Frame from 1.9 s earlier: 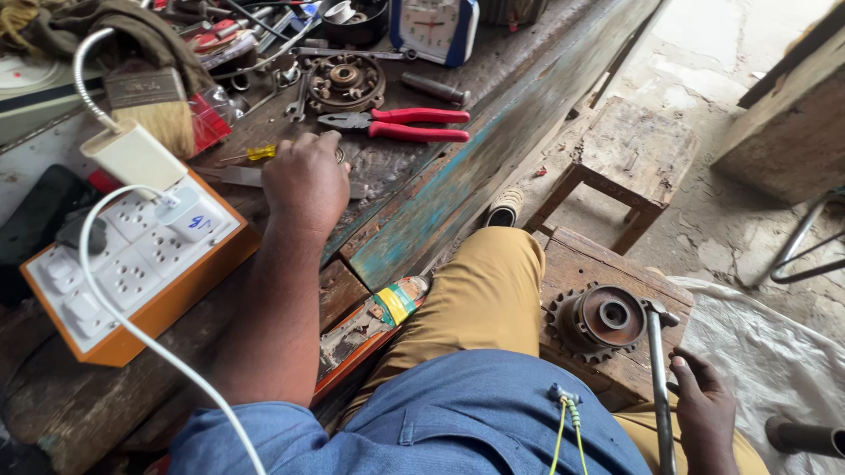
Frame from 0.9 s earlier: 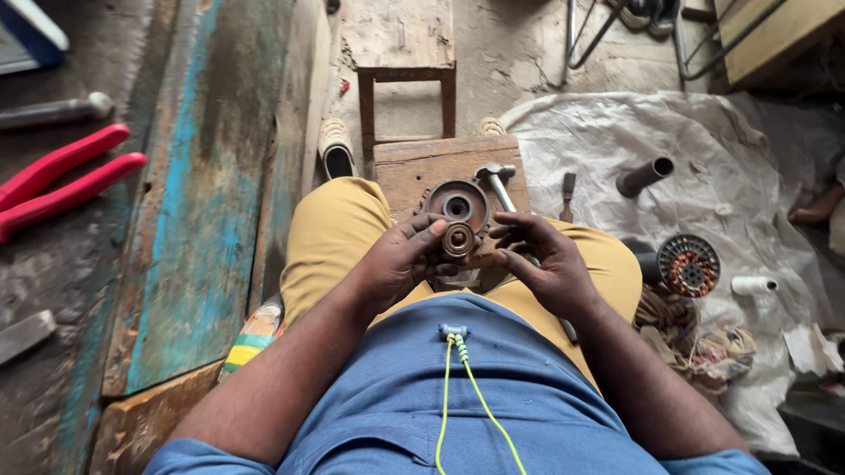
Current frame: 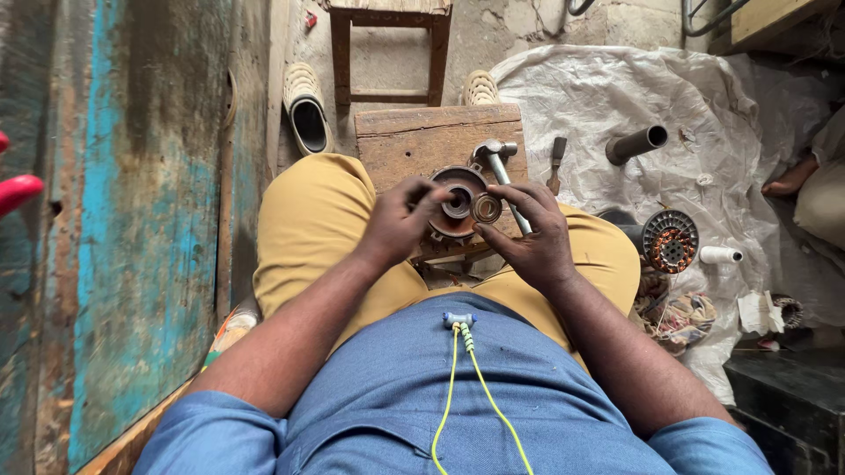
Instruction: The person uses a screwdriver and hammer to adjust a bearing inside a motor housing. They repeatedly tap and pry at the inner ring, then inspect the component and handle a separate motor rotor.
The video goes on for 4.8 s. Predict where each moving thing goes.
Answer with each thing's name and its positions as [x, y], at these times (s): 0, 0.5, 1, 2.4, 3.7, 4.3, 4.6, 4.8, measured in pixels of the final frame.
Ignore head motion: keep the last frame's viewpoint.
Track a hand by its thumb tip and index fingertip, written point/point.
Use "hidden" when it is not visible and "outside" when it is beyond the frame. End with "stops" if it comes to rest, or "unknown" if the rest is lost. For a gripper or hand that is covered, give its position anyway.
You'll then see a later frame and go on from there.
small metal ball bearing: [486, 207] [463, 194] [460, 195] [477, 197] [489, 172] hidden hidden hidden
left hand: [443, 192]/[444, 195] [419, 168]/[419, 177] [428, 171]/[424, 179] [448, 204]/[442, 193] outside outside outside outside
right hand: [481, 228]/[491, 188] [462, 215]/[467, 179] [460, 216]/[464, 179] [481, 216]/[482, 196] [490, 184]/[495, 167] unknown

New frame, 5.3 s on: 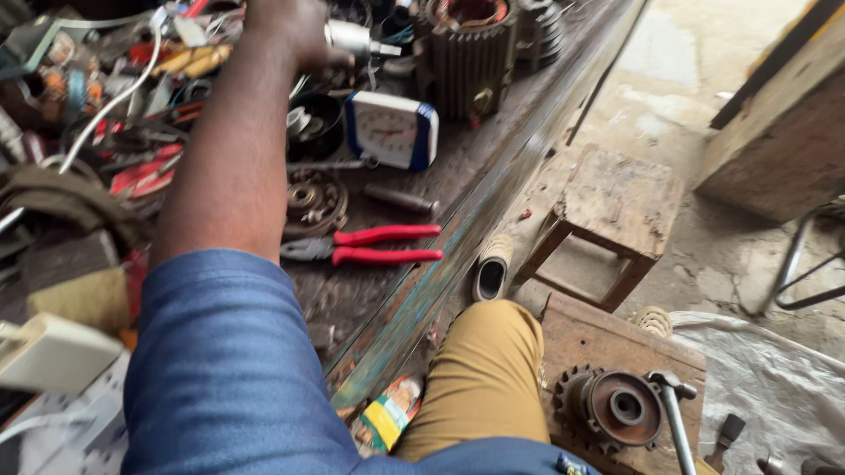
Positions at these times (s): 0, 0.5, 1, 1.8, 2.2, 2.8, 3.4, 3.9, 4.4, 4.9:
small metal ball bearing: hidden hidden outside [731, 470] [702, 467] outside outside outside [684, 471] [674, 459]
silver motor rotor with shaft: [343, 38] [437, 61] [655, 112] [631, 417] [629, 438] [628, 447] [626, 446] [641, 352] [631, 365] [643, 387]
left hand: [347, 67]/[313, 34] [317, 6]/[309, 18] [620, 121]/[606, 128] [611, 450]/[611, 404] [608, 472]/[612, 425] [602, 473]/[611, 433] [601, 471]/[614, 428] [631, 345]/[627, 343] [617, 352]/[611, 344] [635, 379]/[636, 376]
right hand: [704, 445]/[707, 437] [715, 444]/[718, 434] outside outside/[748, 469] outside/[708, 447] outside/[680, 456] outside/[687, 455] outside outside/[703, 460] outside/[691, 449]

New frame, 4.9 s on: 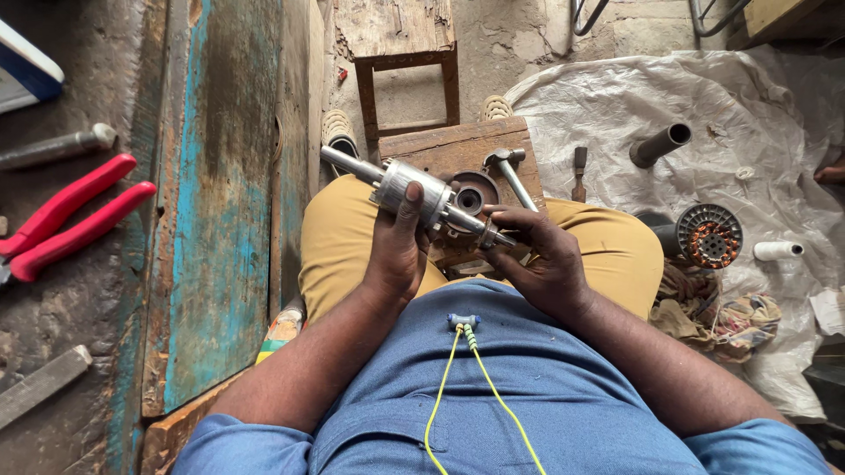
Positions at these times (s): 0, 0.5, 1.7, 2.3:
silver motor rotor with shaft: [413, 195] [438, 207] stops
left hand: [415, 188]/[434, 177] [438, 216]/[451, 199] [421, 199]/[458, 201] [426, 202]/[459, 203]
right hand: [488, 255]/[496, 217] [498, 247]/[507, 210] [503, 246]/[510, 201] [503, 234]/[518, 181]

